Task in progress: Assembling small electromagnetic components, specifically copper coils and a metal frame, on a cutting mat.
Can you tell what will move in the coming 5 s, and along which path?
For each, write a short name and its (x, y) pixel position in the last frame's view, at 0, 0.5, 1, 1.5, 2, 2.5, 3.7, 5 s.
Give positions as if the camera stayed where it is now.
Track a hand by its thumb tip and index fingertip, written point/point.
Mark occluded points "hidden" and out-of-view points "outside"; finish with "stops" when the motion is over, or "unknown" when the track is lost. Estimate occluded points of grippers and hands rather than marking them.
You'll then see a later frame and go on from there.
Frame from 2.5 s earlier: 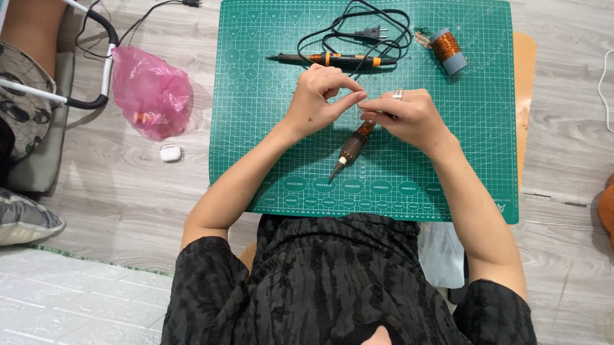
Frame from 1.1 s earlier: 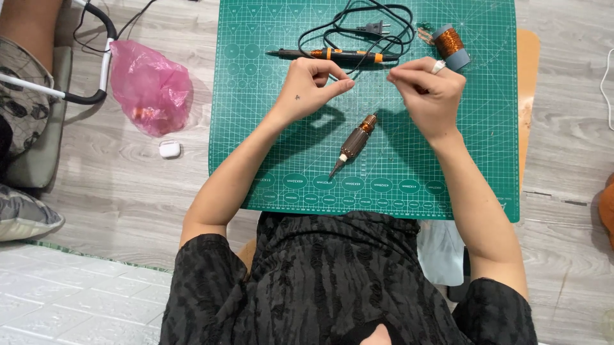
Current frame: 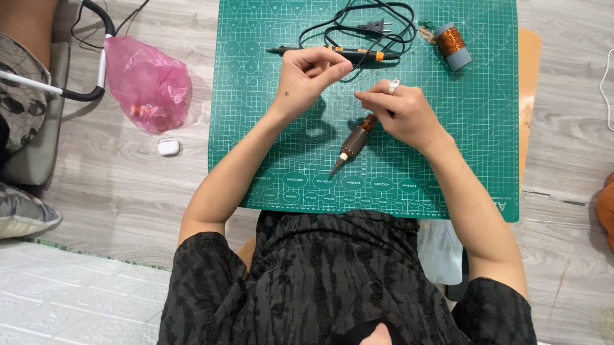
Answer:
small copper wire coil: hidden hidden hidden hidden (411, 98) (426, 91) (405, 98) (404, 91)
left hand: (348, 69)/(346, 69) (345, 55)/(345, 55) (334, 51)/(333, 53) (338, 74)/(335, 73) (318, 34)/(316, 33) (315, 37)/(307, 43) (361, 89)/(361, 88) (369, 96)/(363, 97)
right hand: (369, 105)/(356, 98) (372, 113)/(363, 119) (379, 99)/(378, 106) (402, 65)/(399, 64) (379, 96)/(377, 90) (395, 93)/(395, 87) (375, 92)/(374, 87) (378, 84)/(374, 77)

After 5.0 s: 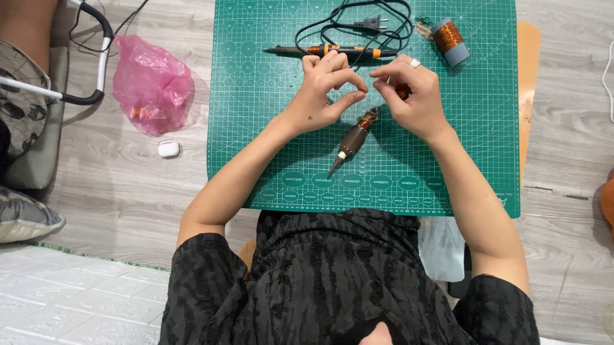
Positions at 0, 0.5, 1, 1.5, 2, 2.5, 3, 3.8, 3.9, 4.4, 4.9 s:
small copper wire coil: (403, 91) hidden hidden hidden (399, 101) hidden hidden hidden hidden hidden (454, 62)
left hand: (368, 97)/(362, 97) (366, 98)/(360, 104) (367, 97)/(358, 99) (365, 89)/(356, 97) (367, 96)/(361, 100) (364, 101)/(357, 105) (371, 109)/(370, 106) (339, 68)/(336, 73) (336, 65)/(333, 69) (314, 53)/(297, 74) (321, 58)/(304, 79)
right hand: (377, 84)/(373, 78) (393, 94)/(375, 99) (374, 101)/(372, 99) (378, 96)/(370, 91) (380, 100)/(372, 100) (368, 110)/(377, 97) (369, 123)/(373, 95) (442, 43)/(433, 31) (451, 39)/(444, 26) (433, 45)/(427, 46) (443, 38)/(434, 39)

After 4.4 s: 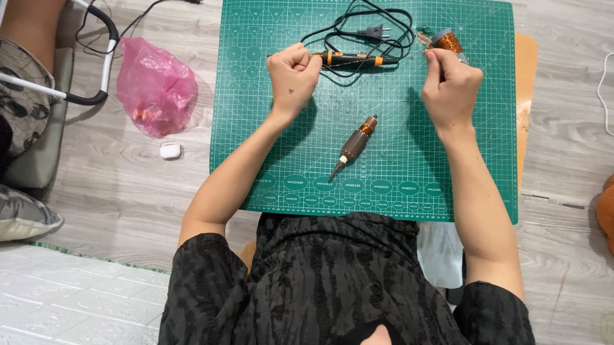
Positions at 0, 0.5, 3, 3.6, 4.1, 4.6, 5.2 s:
motor armature with copper windings: (355, 145) (355, 145) (355, 145) (355, 145) (341, 113) (355, 91) (379, 77)
left hand: (316, 58)/(299, 78) (322, 63)/(306, 83) (324, 69)/(315, 89) (347, 119)/(342, 57) (347, 119)/(335, 78) (358, 98)/(373, 76) (390, 84)/(403, 63)

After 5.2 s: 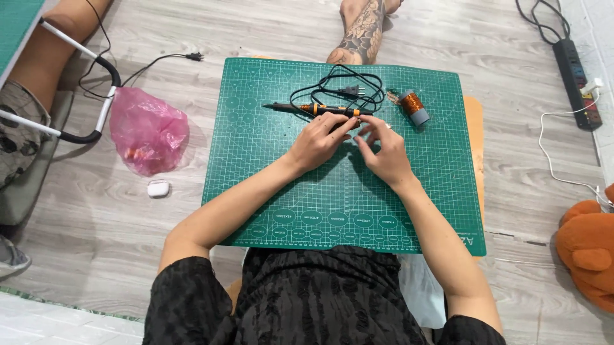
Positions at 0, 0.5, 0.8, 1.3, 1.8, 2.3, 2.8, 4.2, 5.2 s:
motor armature with copper windings: (341, 126) (339, 127) (336, 126) (337, 125) (342, 124) (358, 141) (351, 138) (354, 138) (350, 126)
small copper wire coil: hidden hidden hidden hidden hidden (374, 160) (369, 173) stops
left hand: (351, 131)/(358, 115) (349, 131)/(353, 112) (349, 131)/(345, 116) (346, 130)/(345, 114) (352, 129)/(353, 114) (362, 146)/(367, 136) (361, 148)/(358, 126) (361, 145)/(357, 130) (359, 132)/(351, 119)
right hand: (357, 137)/(361, 115) (359, 139)/(348, 132) (361, 137)/(348, 129) (362, 139)/(350, 136) (366, 137)/(356, 138) (372, 131)/(367, 129) (368, 131)/(370, 132) (372, 127)/(373, 129) (371, 134)/(365, 135)

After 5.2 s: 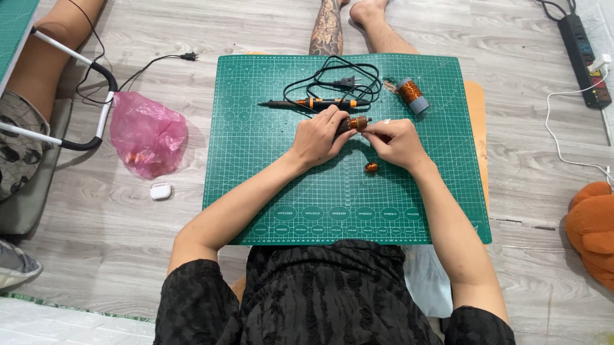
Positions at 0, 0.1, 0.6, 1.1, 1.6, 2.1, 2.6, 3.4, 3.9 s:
motor armature with copper windings: (345, 125) (347, 127) (355, 143) (348, 124) (354, 136) (349, 124) stops
left hand: (354, 130)/(346, 118) (356, 133)/(350, 120) (360, 150)/(358, 134) (353, 130)/(348, 116) (360, 142)/(360, 126) (354, 131)/(350, 117) (357, 132)/(356, 118) (357, 134)/(353, 120) (355, 129)/(352, 117)
right hand: (367, 132)/(361, 133) (370, 132)/(364, 132) (373, 121)/(374, 125) (365, 132)/(362, 133) (375, 126)/(369, 123) (364, 130)/(363, 132) (373, 124)/(369, 126) (368, 131)/(367, 134) (372, 133)/(367, 137)

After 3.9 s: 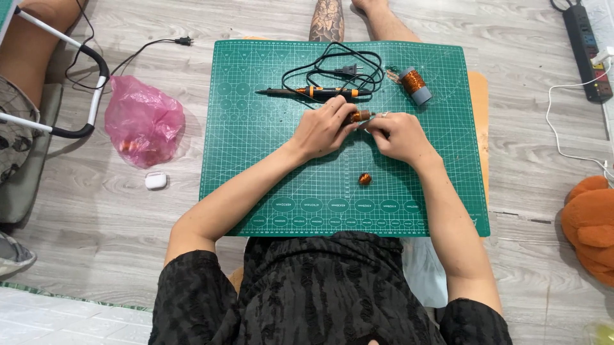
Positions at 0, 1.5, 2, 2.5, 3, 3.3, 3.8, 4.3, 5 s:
motor armature with copper windings: (351, 117) (359, 138) (346, 115) (359, 133) (357, 129) (348, 118) (350, 119) (353, 123) (345, 113)
left hand: (357, 122)/(354, 110) (362, 142)/(366, 128) (354, 121)/(351, 102) (364, 139)/(363, 126) (362, 136)/(358, 123) (355, 124)/(351, 106) (357, 126)/(355, 110) (359, 128)/(357, 113) (353, 118)/(351, 104)
right hand: (374, 126)/(369, 131) (378, 113)/(374, 111) (369, 125)/(366, 127) (378, 118)/(367, 119) (374, 118)/(367, 121) (368, 121)/(365, 123) (372, 124)/(363, 122) (371, 118)/(368, 121) (367, 123)/(363, 128)

